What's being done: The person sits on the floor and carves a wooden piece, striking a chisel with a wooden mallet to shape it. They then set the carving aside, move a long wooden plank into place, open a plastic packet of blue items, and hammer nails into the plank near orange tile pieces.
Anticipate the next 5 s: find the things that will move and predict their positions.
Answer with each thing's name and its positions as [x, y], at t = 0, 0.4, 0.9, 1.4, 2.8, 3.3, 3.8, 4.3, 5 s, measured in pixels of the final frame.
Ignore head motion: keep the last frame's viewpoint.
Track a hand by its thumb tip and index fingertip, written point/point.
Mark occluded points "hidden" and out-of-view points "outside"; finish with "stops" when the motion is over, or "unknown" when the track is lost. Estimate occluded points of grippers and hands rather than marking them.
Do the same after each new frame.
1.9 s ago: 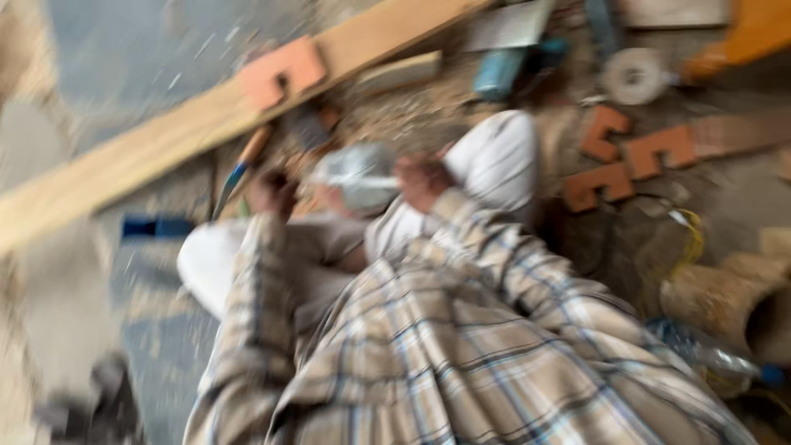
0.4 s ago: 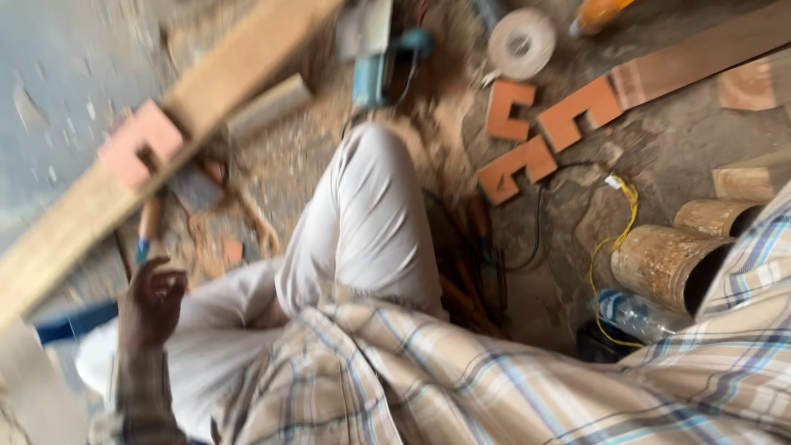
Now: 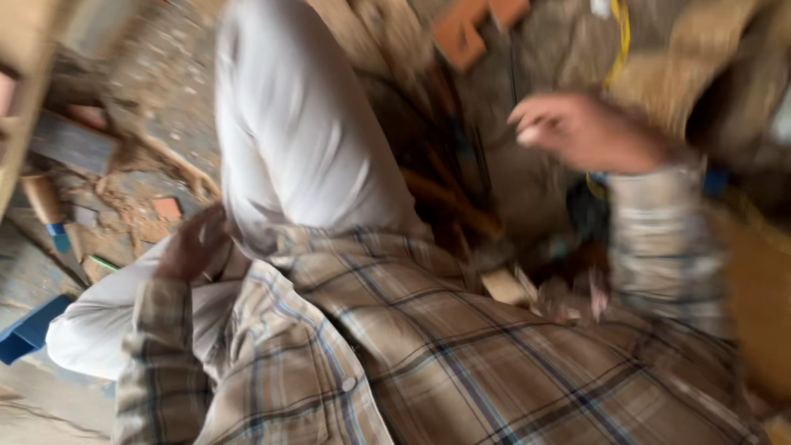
hammer with wooden handle: [447, 200] [438, 182] hidden hidden [186, 111] [201, 122] [208, 141] [164, 105] outside
left hand: [225, 229]/[216, 207] [192, 210]/[187, 194] [169, 281]/[162, 273] [51, 353]/[45, 350] [45, 332]/[30, 334] [53, 251]/[40, 249] [85, 197]/[78, 190] outside outside
right hand: [524, 122]/[523, 121] [466, 184]/[471, 188] [460, 149]/[462, 133] outside [207, 121]/[228, 114] [215, 126]/[231, 120] [225, 130]/[225, 112] [208, 120]/[204, 96] [49, 105]/outside

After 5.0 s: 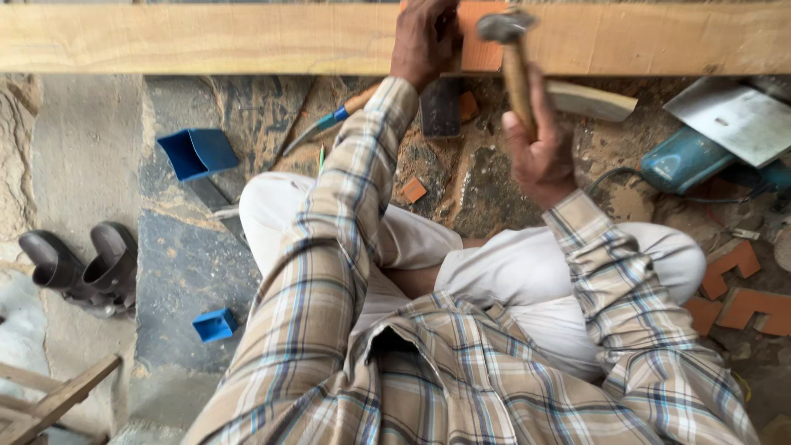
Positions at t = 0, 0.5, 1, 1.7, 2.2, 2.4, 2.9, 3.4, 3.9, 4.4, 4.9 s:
hammer with wooden handle: [517, 77] [499, 27] [508, 38] outside [506, 3] [518, 2] [545, 41] [485, 55] [502, 37] [506, 42] [508, 45]
left hand: [453, 18]/[451, 2] [456, 14]/outside [453, 15]/outside [450, 11]/outside outside outside/[436, 2] outside outside outside outside outside
right hand: [512, 112]/[538, 61] [502, 80]/[514, 34] [503, 82]/[525, 35] outside outside [501, 25]/[507, 28] [519, 86]/[527, 83] [488, 90]/[492, 95] [498, 76]/[510, 97] stops

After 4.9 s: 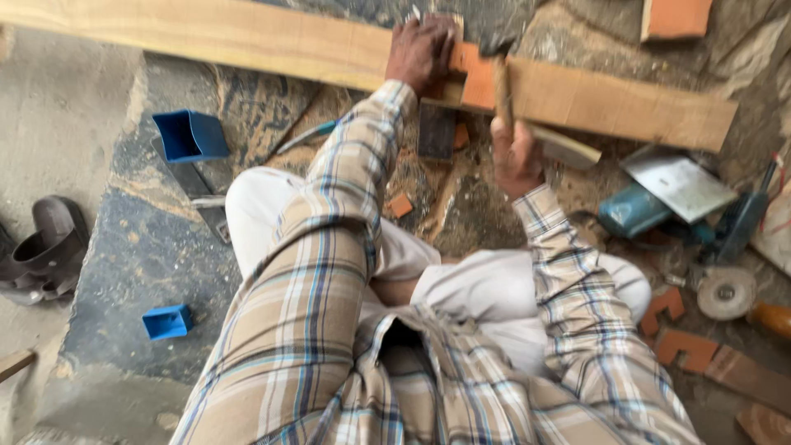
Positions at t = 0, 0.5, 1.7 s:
hammer with wooden handle: [503, 89] [504, 86] [575, 91]
right hand: [494, 116]/[502, 134] [497, 124]/[498, 122] [537, 133]/[525, 146]

